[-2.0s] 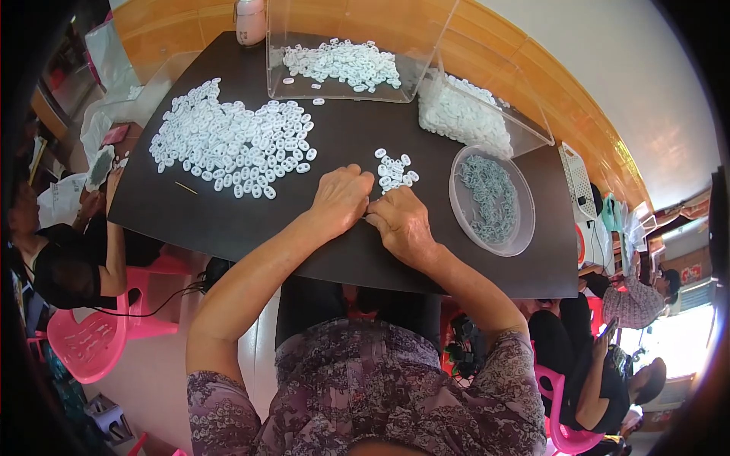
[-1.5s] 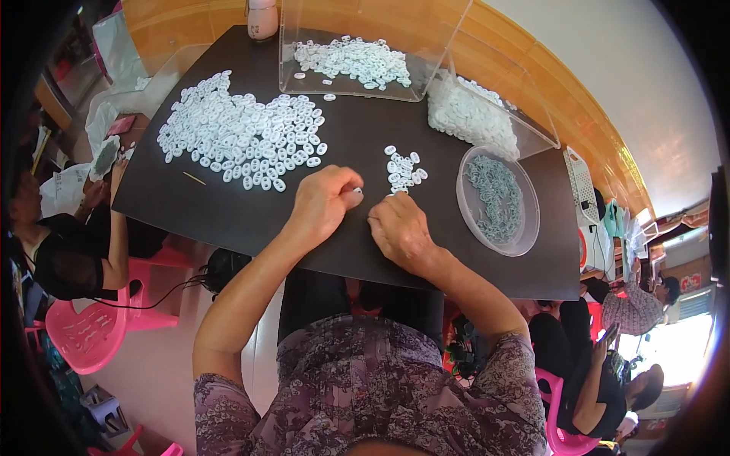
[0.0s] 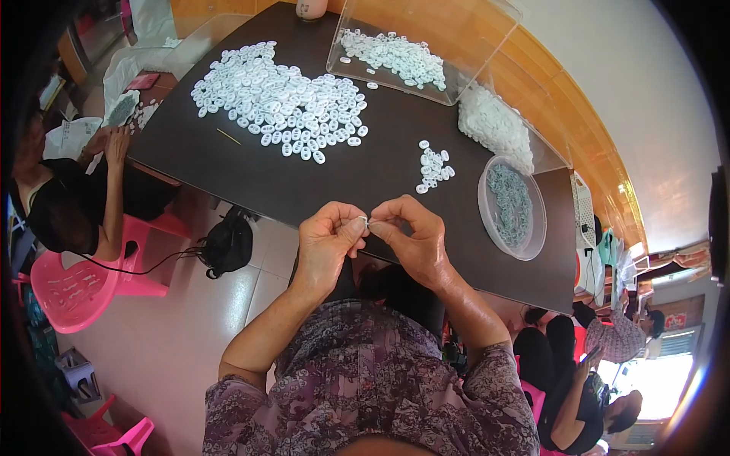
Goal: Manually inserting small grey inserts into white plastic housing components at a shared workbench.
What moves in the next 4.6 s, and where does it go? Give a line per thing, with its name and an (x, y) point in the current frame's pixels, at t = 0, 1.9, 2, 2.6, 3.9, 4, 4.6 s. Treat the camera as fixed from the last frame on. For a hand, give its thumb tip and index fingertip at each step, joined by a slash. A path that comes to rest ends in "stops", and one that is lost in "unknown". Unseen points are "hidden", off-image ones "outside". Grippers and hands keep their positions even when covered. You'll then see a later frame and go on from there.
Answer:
white oval plastic housing: (422, 188) (422, 188) (422, 188) hidden (378, 214) stops
left hand: (362, 218)/(364, 218) (354, 219)/(357, 217) (353, 218)/(357, 214) (358, 216)/(362, 203) (360, 214)/(363, 210) (359, 214)/(362, 210) (366, 225)/(370, 216)
right hand: (375, 226)/(378, 215) (368, 218)/(368, 220) (369, 218)/(369, 220) (430, 199)/(422, 194) (382, 214)/(377, 207) (382, 214)/(376, 208) (388, 212)/(381, 205)

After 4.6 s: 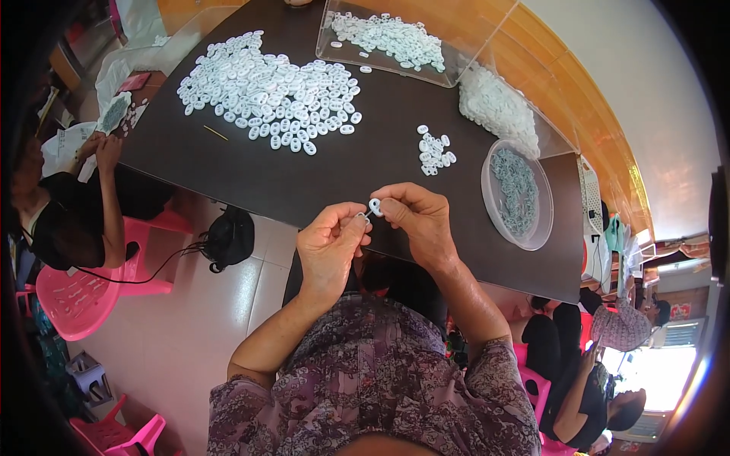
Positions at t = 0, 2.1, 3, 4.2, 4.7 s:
white oval plastic housing: (375, 206) (367, 205) stops
right hand: (384, 204)/(377, 196) (377, 203)/(370, 196) (373, 203)/(366, 198) (371, 206)/(366, 199) (368, 223)/(367, 198)

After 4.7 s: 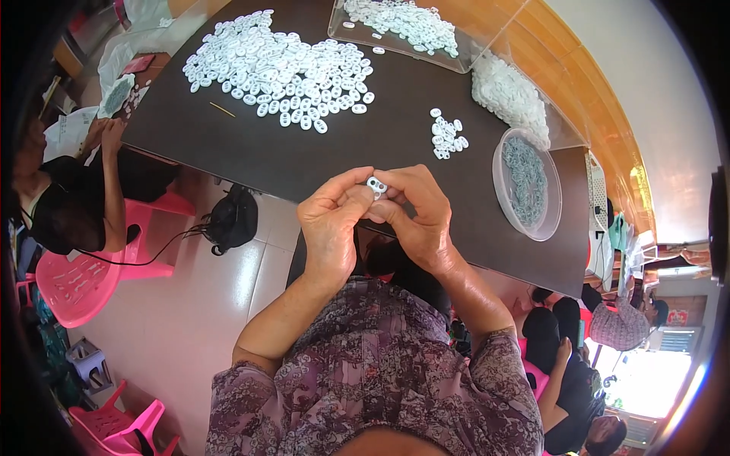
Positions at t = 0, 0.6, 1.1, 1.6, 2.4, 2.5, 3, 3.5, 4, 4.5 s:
white oval plastic housing: (376, 185) (384, 192) (385, 196) (377, 197) (384, 207) (383, 206) (455, 178) hidden hidden hidden
left hand: (367, 188)/(371, 170) (377, 195)/(379, 180) (376, 201)/(378, 183) (365, 201)/(372, 184) (373, 206)/(378, 196) (372, 205)/(377, 195) (384, 196)/(391, 184) (397, 91)/(410, 86) (400, 68)/(407, 64) (397, 63)/(406, 62)
right hand: (380, 204)/(380, 177) (389, 207)/(392, 187) (383, 205)/(393, 190) (372, 207)/(386, 188) (377, 209)/(389, 199) (377, 208)/(389, 197) (460, 183)/(468, 178) (562, 87)/(564, 81) (553, 135)/(555, 120) (538, 145)/(541, 134)

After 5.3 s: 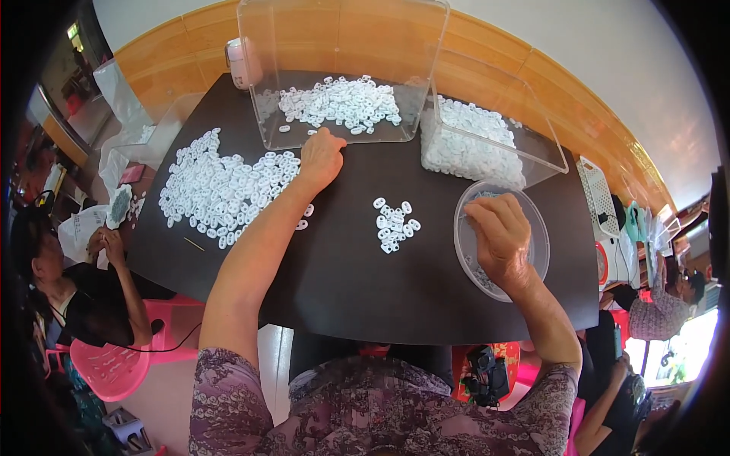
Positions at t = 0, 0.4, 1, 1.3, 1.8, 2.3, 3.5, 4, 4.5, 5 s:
white plastic inner slider: hidden hidden hidden hidden (407, 268) hidden (353, 319) (344, 317) (338, 318) (336, 322)
small grey spring insert: hidden hidden hidden hidden hidden hidden (365, 309) (355, 313) (347, 316) hidden
left hand: (333, 150)/(343, 146) (344, 151)/(342, 150) (394, 262)/(384, 270) (395, 281)/(390, 286) (363, 241)/(379, 233) (407, 268)/(413, 265) (354, 318)/(357, 302) (347, 318)/(346, 310) (341, 319)/(341, 313) (340, 321)/(335, 321)
right hand: (479, 220)/(473, 207) (477, 226)/(472, 216) (397, 277)/(397, 266) (405, 299)/(406, 297) (428, 302)/(430, 300) (438, 298)/(441, 297) (372, 314)/(371, 309) (362, 315)/(360, 313) (351, 318)/(350, 317) (350, 320)/(350, 320)

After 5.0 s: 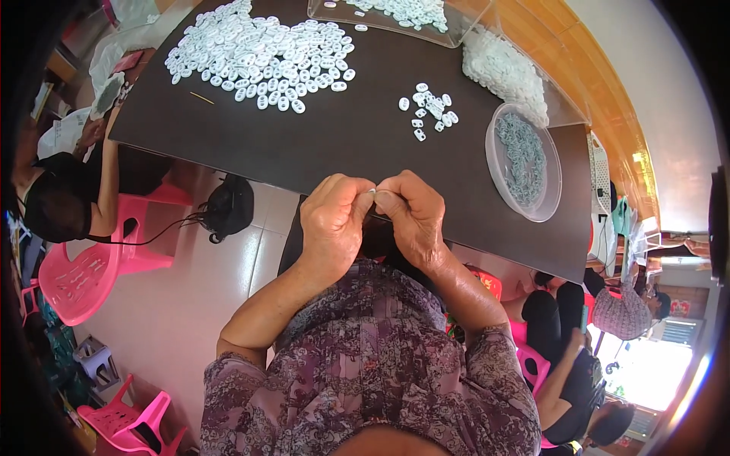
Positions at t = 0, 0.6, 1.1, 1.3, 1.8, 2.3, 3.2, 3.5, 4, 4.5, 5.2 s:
white plastic inner slider: (372, 190) (370, 187) (361, 162) (364, 162) (358, 161) (363, 163) (367, 178) (366, 183) (365, 182) (366, 180) (375, 182)
small grey spring insert: hidden hidden (370, 160) (373, 160) (367, 157) (370, 161) (375, 175) (374, 178) hidden hidden hidden
white oval plastic housing: (404, 104) (404, 104) (404, 104) (401, 110) (390, 134) (380, 168) (385, 168) (382, 169) (374, 172) (369, 174) (374, 171)
left hand: (371, 194)/(368, 191) (373, 190)/(370, 187) (360, 162)/(363, 158) (363, 162)/(365, 158) (358, 160)/(361, 157) (361, 164)/(365, 161) (365, 180)/(366, 170) (367, 184)/(367, 173) (366, 185)/(365, 170) (367, 182)/(364, 157) (366, 179)/(369, 160)
right hand: (381, 195)/(382, 195) (378, 187)/(381, 187) (414, 105)/(420, 106) (406, 104)/(413, 106) (393, 137)/(391, 123) (392, 162)/(380, 158) (394, 171)/(388, 156) (391, 173)/(386, 159) (383, 176)/(378, 165) (382, 177)/(374, 166) (376, 191)/(379, 168)

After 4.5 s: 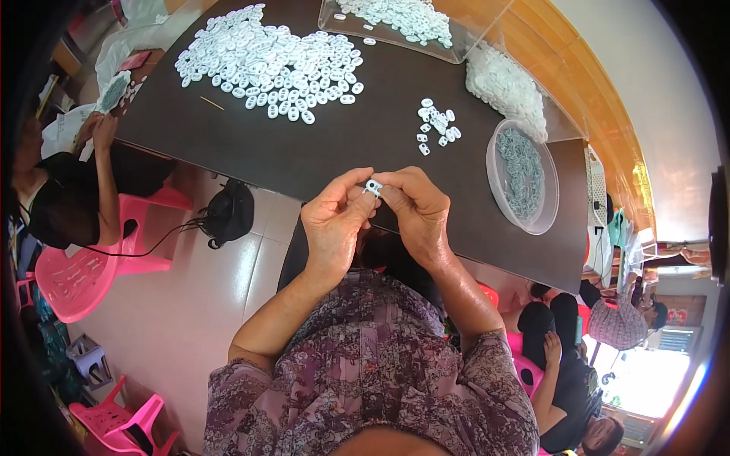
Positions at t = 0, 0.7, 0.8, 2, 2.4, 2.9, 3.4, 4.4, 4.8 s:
white oval plastic housing: (374, 187) (380, 184) (381, 184) (377, 198) (378, 201) (378, 208) (368, 204) (365, 204) (443, 173)
left hand: (372, 195)/(370, 170) (372, 191)/(375, 173) (372, 191)/(375, 173) (366, 200)/(374, 186) (366, 204)/(373, 191) (362, 213)/(372, 198) (352, 210)/(362, 193) (354, 205)/(364, 198) (393, 170)/(396, 158)
right hand: (386, 190)/(380, 179) (381, 204)/(384, 181) (382, 203)/(386, 180) (375, 206)/(384, 188) (372, 212)/(385, 191) (368, 213)/(384, 198) (360, 212)/(378, 194) (360, 205)/(371, 194) (451, 175)/(453, 173)

